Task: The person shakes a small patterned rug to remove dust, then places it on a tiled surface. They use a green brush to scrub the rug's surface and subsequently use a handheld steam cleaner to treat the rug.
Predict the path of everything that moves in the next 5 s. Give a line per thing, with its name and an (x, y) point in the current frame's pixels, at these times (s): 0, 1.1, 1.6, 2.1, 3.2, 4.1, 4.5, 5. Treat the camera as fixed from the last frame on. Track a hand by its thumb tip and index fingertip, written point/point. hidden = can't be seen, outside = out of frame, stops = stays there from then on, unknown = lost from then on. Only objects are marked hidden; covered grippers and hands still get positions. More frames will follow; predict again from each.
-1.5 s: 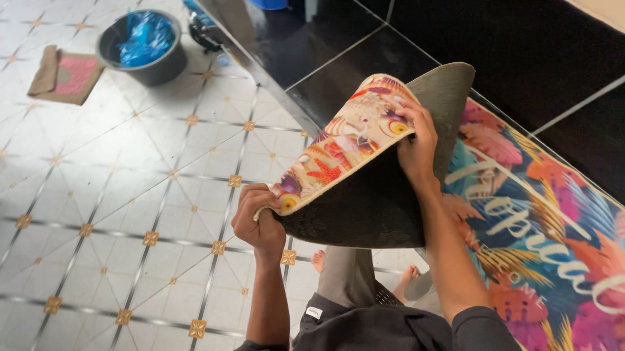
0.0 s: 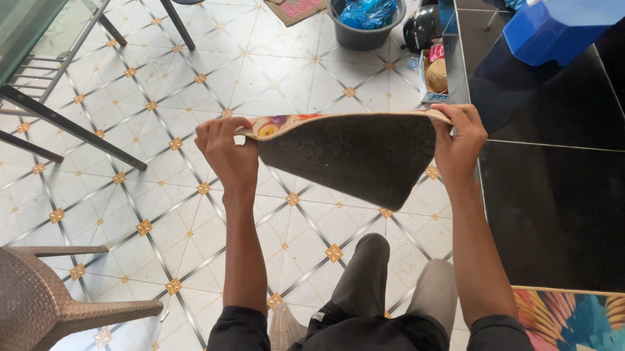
small seashell-patterned rug with dark backing: (347, 151) (330, 137) (297, 120) (283, 50) (291, 41) (290, 39) (306, 172) outside
left hand: (249, 131)/(251, 125) (266, 132)/(262, 127) (230, 111)/(237, 107) (205, 78)/(212, 57) (235, 97)/(245, 96) (215, 96)/(226, 93) (223, 116)/(231, 116) (202, 58)/(209, 41)
right hand: (428, 110)/(434, 104) (376, 116)/(376, 111) (363, 98)/(369, 105) (372, 15)/outside (372, 115)/(370, 117) (366, 80)/(364, 79) (366, 93)/(363, 95) (379, 11)/outside

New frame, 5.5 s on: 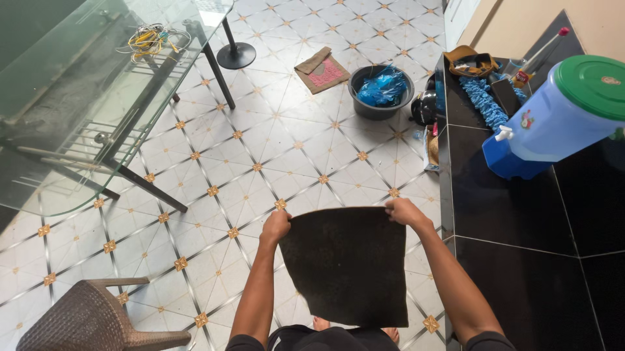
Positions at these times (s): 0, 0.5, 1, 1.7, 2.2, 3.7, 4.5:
small seashell-patterned rug with dark backing: (347, 265) (362, 129) (346, 245) (377, 151) (358, 250) (349, 152) (342, 212)
left hand: (286, 221)/(291, 217) (280, 158)/(289, 141) (299, 208)/(301, 204) (323, 184)/(328, 179) (320, 206)/(316, 202) (278, 176)/(283, 165) (276, 172)/(281, 166)
right hand: (386, 209)/(381, 202) (441, 149)/(443, 130) (397, 207)/(398, 208) (435, 196)/(424, 188) (423, 219)/(419, 219) (424, 169)/(420, 152) (404, 169)/(393, 153)

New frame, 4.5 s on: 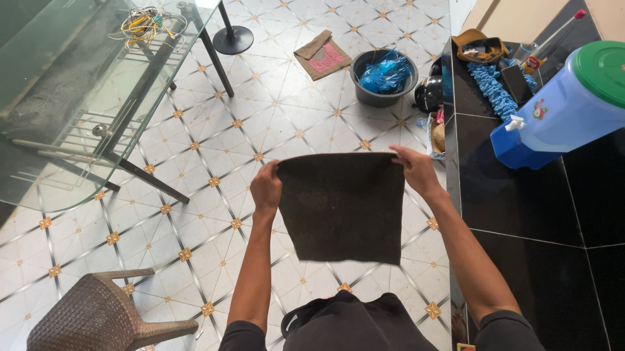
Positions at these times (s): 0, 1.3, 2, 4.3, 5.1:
small seashell-patterned rug with dark backing: (342, 207) (338, 233) (340, 160) (324, 169) (337, 145)
left hand: (273, 168)/(278, 161) (295, 233)/(294, 233) (270, 184)/(273, 168) (283, 218)/(284, 217) (256, 180)/(264, 164)
right hand: (404, 160)/(393, 144) (381, 226)/(378, 228) (405, 166)/(413, 150) (385, 212)/(371, 211) (401, 160)/(401, 142)

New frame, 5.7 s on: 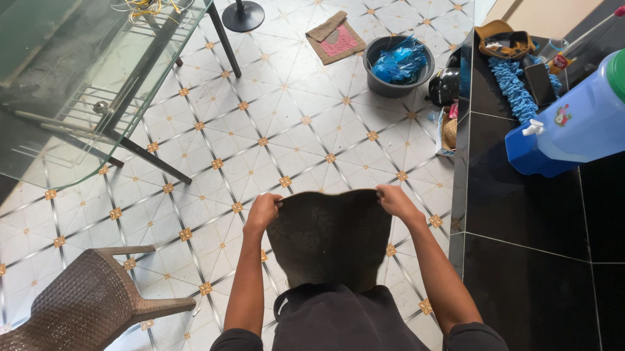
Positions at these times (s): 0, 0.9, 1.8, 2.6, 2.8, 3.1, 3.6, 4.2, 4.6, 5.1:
small seashell-patterned rug with dark backing: (330, 239) (343, 227) (347, 227) (336, 140) (330, 217) (333, 225) (333, 146) (341, 206) (328, 148) (342, 220)
left hand: (277, 204)/(280, 198) (287, 201)/(292, 197) (291, 211)/(298, 207) (288, 190)/(295, 185) (292, 206)/(293, 206) (289, 185)/(286, 180) (277, 184)/(282, 180) (275, 162)/(284, 152) (283, 195)/(293, 192) (274, 178)/(287, 166)
right hand: (382, 196)/(376, 192) (388, 191)/(384, 191) (387, 207)/(381, 204) (390, 194)/(384, 193) (385, 205)/(382, 206) (379, 176)/(377, 177) (387, 184)/(376, 175) (394, 148)/(391, 136) (392, 187)/(385, 186) (397, 158)/(388, 147)

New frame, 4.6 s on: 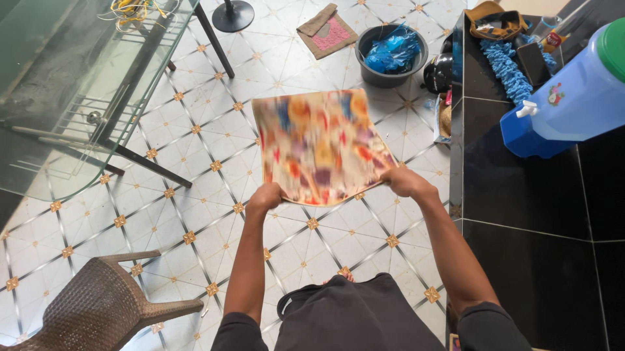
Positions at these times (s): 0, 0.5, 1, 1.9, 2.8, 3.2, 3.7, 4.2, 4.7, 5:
small seashell-patterned rug with dark backing: (322, 147) (339, 219) (319, 145) (331, 204) (343, 213) (338, 132) (332, 250) (348, 149) (346, 244) (348, 201)
left hand: (279, 196)/(289, 193) (268, 180)/(281, 168) (275, 190)/(285, 189) (291, 203)/(291, 200) (288, 196)/(287, 196) (273, 153)/(278, 134) (288, 225)/(290, 222) (280, 168)/(286, 150) (293, 217)/(295, 215) (281, 166)/(291, 147)
right hand: (388, 183)/(381, 182) (391, 154)/(382, 143) (396, 181)/(377, 176) (377, 188)/(384, 190) (373, 182)/(375, 181) (394, 132)/(387, 119) (371, 218)/(369, 217) (403, 154)/(402, 143) (383, 205)/(379, 205) (395, 147)/(387, 132)

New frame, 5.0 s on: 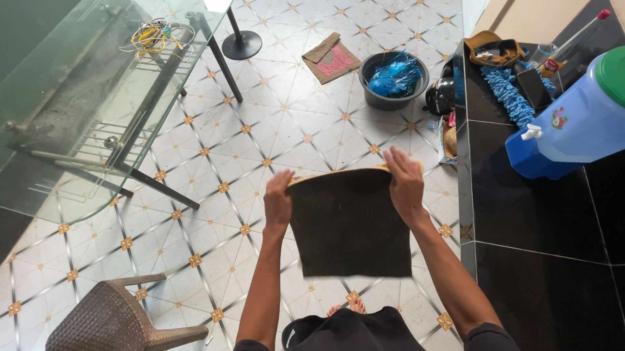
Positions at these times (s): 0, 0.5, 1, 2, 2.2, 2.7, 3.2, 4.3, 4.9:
small seashell-patterned rug with dark backing: (350, 223) (340, 232) (353, 243) (343, 245) (349, 183) (344, 256) (341, 230) (340, 243) (337, 267)
left hand: (283, 189)/(292, 170) (300, 253)/(301, 247) (291, 205)/(301, 199) (286, 204)/(294, 192) (283, 180)/(285, 160) (295, 246)/(299, 244) (286, 210)/(296, 204) (279, 205)/(289, 190) (300, 251)/(307, 247)
right hand: (395, 169)/(385, 154) (384, 242)/(377, 242) (391, 185)/(380, 172) (387, 188)/(377, 180) (413, 165)/(408, 149) (388, 232)/(383, 230) (386, 196)/(377, 190) (393, 190)/(385, 179) (387, 254)/(384, 254)

